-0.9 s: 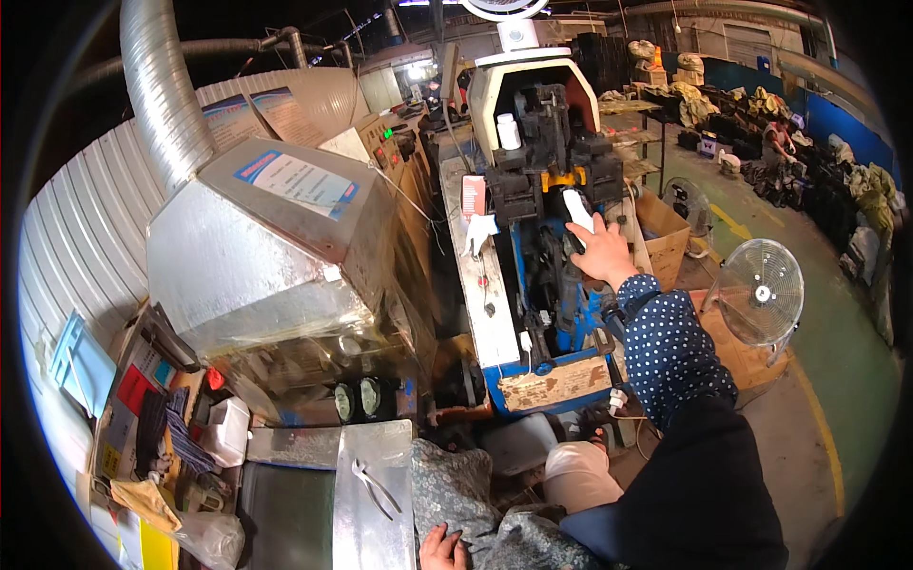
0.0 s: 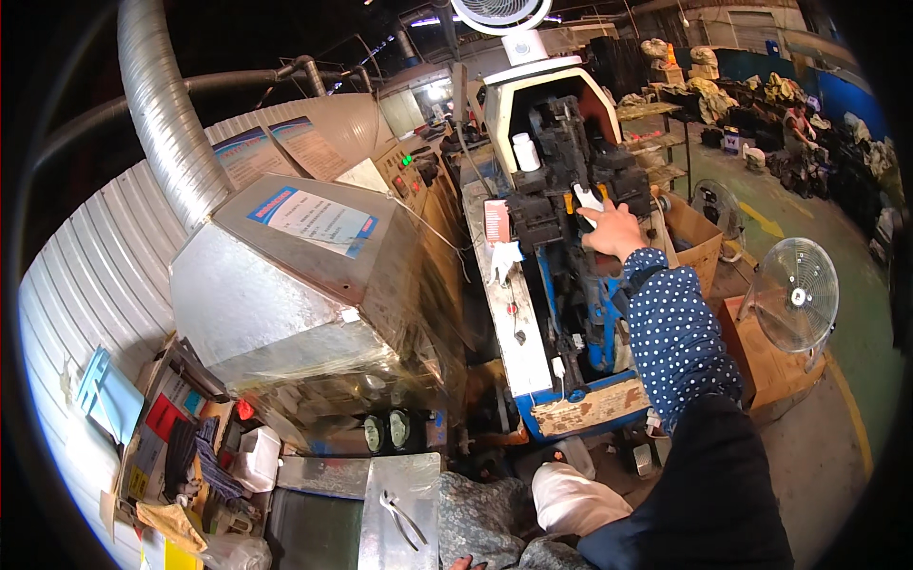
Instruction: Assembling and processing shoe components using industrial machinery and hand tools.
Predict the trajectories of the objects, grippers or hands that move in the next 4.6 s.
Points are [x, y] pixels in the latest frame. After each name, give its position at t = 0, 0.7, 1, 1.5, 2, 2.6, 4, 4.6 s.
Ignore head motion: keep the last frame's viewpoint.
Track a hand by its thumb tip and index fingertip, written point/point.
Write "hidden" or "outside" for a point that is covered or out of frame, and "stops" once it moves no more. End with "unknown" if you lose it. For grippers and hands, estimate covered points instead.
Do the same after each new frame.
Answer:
black shoe with white insole: [589, 205] [592, 209] [590, 207] [586, 203] [583, 203] [605, 231] [362, 477] [340, 425]
left hand: outside/[479, 567] outside/[478, 568] outside/[480, 566] outside/[477, 568] outside/[478, 568] outside/[483, 564] [407, 566]/[391, 555] [423, 542]/[410, 530]
right hand: [589, 241]/[583, 212] [590, 240]/[604, 205] [584, 231]/[599, 205] [583, 225]/[598, 207] [579, 230]/[594, 208] [609, 273]/[618, 232] [366, 460]/[368, 449] outside

